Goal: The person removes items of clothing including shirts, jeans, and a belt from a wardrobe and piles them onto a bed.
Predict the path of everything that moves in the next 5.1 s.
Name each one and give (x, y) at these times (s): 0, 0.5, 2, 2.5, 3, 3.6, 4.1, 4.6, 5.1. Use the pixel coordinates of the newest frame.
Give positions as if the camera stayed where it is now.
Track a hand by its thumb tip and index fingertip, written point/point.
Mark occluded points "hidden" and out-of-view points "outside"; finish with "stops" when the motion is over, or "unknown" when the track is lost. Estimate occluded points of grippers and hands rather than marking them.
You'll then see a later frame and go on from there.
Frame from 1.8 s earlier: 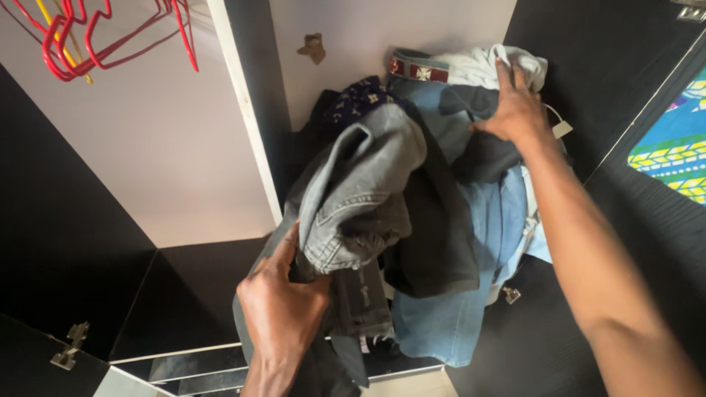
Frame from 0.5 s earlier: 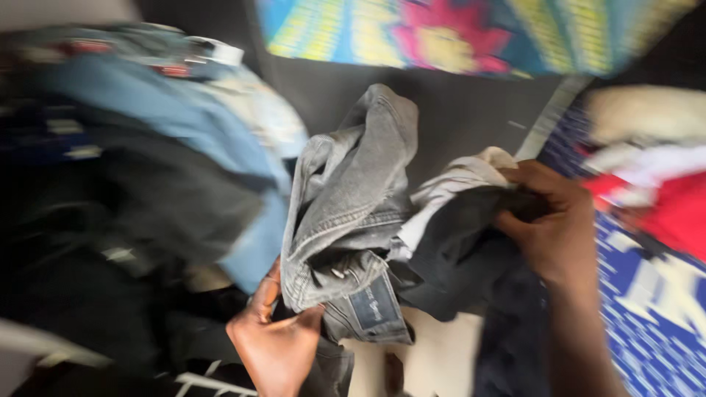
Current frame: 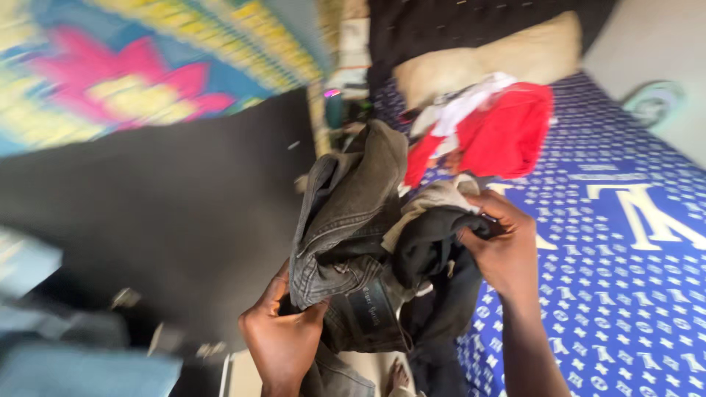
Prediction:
grey ripped jeans: (344, 232) (411, 162) (451, 136) (438, 145) (438, 145) (438, 145) (438, 145) hidden hidden
black and light grey clothes bundle: (432, 237) (495, 155) (506, 96) (511, 94) (511, 94) (511, 94) hidden hidden hidden
left hand: (324, 294)/(294, 252) (412, 156)/(398, 126) (480, 104)/(483, 94) (461, 96)/(461, 96) (470, 123)/(463, 119) (421, 167)/(409, 156) (279, 265)/(256, 254) outside outside
right hand: (462, 229)/(464, 199) (519, 154)/(530, 128) (497, 108)/(510, 97) (492, 97)/(503, 87) (498, 141)/(507, 127) (453, 162)/(456, 139) (318, 225)/(310, 196) (120, 343)/(85, 316) outside

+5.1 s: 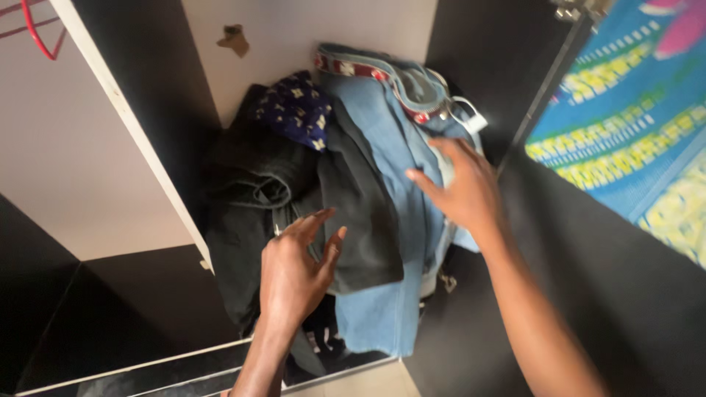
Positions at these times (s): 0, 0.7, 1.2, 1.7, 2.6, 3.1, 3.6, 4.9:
blue jeans with red belt: (397, 187) (413, 166) (433, 186) (552, 316) (509, 290) (492, 258) (518, 304) hidden
dark ribbed jeans: hidden hidden (345, 82) (345, 82) (390, 97) (385, 87) (303, 128) hidden
left hand: (344, 233)/(330, 209) (353, 194)/(330, 157) (439, 240)/(383, 138) (400, 190)/(396, 182) (377, 93)/(377, 95) (332, 94)/(332, 63) (211, 133)/(186, 55) unknown
right hand: (410, 173)/(431, 142) (419, 117)/(439, 105) (458, 165)/(476, 134) (604, 294)/(623, 298) (552, 284)/(579, 240) (535, 260)/(554, 215) (571, 320)/(597, 272) unknown

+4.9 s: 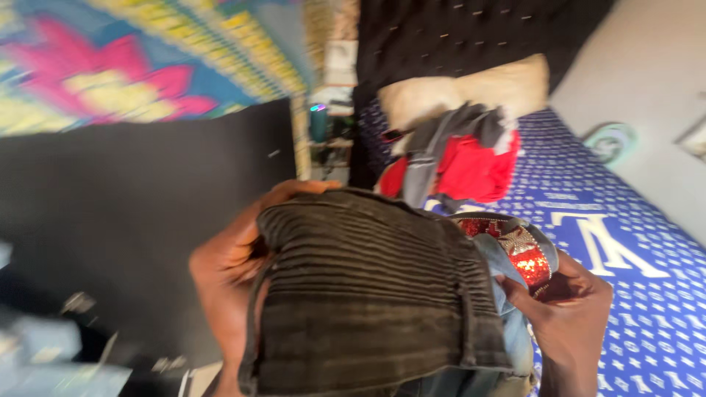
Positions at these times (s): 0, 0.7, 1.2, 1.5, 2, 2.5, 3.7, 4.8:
blue jeans with red belt: (510, 298) (492, 132) (477, 96) (476, 97) (496, 60) (483, 80) (477, 91) (477, 91)
dark ribbed jeans: (370, 292) (415, 73) (429, 47) (443, 35) (462, 2) (467, 58) (476, 67) (476, 67)
left hand: (321, 229)/(310, 180) (378, 79)/(383, 55) (400, 47)/(407, 34) (425, 33)/(431, 21) outside (480, 41)/(486, 33) (471, 149)/(477, 150) (514, 350)/(539, 374)
right hand: (503, 281)/(520, 245) (543, 101)/(558, 94) (525, 68)/(538, 59) (528, 60)/(538, 54) outside (533, 63)/(537, 66) (472, 181)/(485, 185) (436, 384)/outside

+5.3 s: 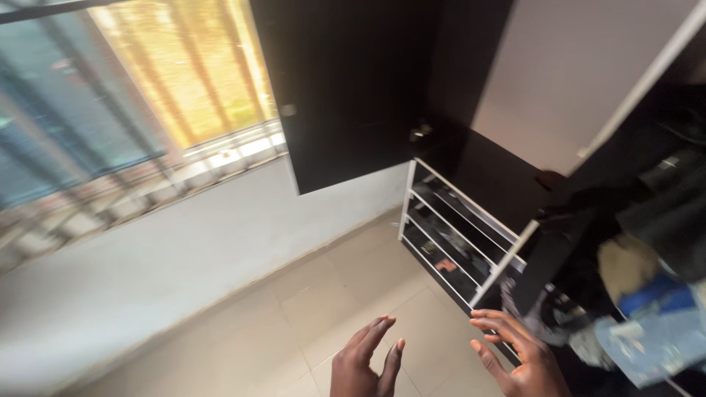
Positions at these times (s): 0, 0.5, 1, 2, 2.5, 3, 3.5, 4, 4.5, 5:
light blue floral garment: (656, 353) (656, 353) (656, 353) outside outside hidden hidden hidden hidden hidden
left hand: (398, 341)/(390, 318) (517, 266)/(516, 249) (625, 213)/(630, 198) outside outside outside unknown
right hand: (475, 343)/(472, 324) (598, 300)/(607, 283) outside outside unknown

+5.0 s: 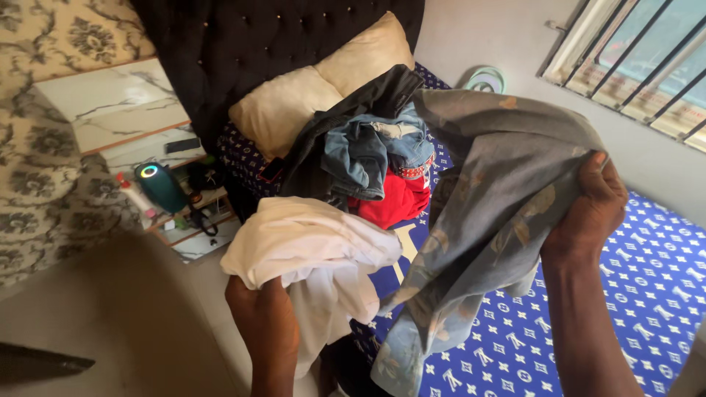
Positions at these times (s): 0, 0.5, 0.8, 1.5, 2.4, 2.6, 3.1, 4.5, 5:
white shirt: (309, 254) (280, 87) (293, 80) (338, 110) (369, 165) stops
light blue floral garment: (491, 210) (451, 76) (419, 104) (397, 143) (417, 168) stops
left hand: (272, 254)/(272, 237) (257, 120)/(257, 111) (298, 108)/(291, 99) (343, 153)/(340, 137) (347, 289)/(342, 274) (349, 362)/(341, 338) outside unknown
right hand: (602, 151)/(576, 137) (546, 12)/outside (476, 67)/(487, 58) (376, 164)/(389, 151) (404, 297)/(404, 276) (407, 349)/(403, 322) outside unknown

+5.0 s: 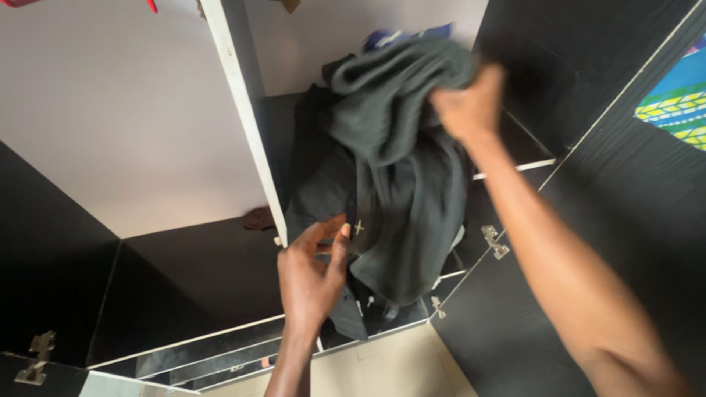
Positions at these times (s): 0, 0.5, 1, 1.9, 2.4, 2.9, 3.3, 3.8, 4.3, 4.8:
black sweatpants with blue patterned cloth: (403, 154) (554, 160) (702, 242) hidden hidden hidden hidden hidden hidden hidden
black jeans: (320, 193) (350, 186) (393, 188) outside hidden hidden hidden hidden hidden hidden
left hand: (348, 228)/(341, 217) (350, 193)/(312, 155) (370, 178)/(336, 177) outside unknown
right hand: (441, 89)/(471, 57) outside outside unknown

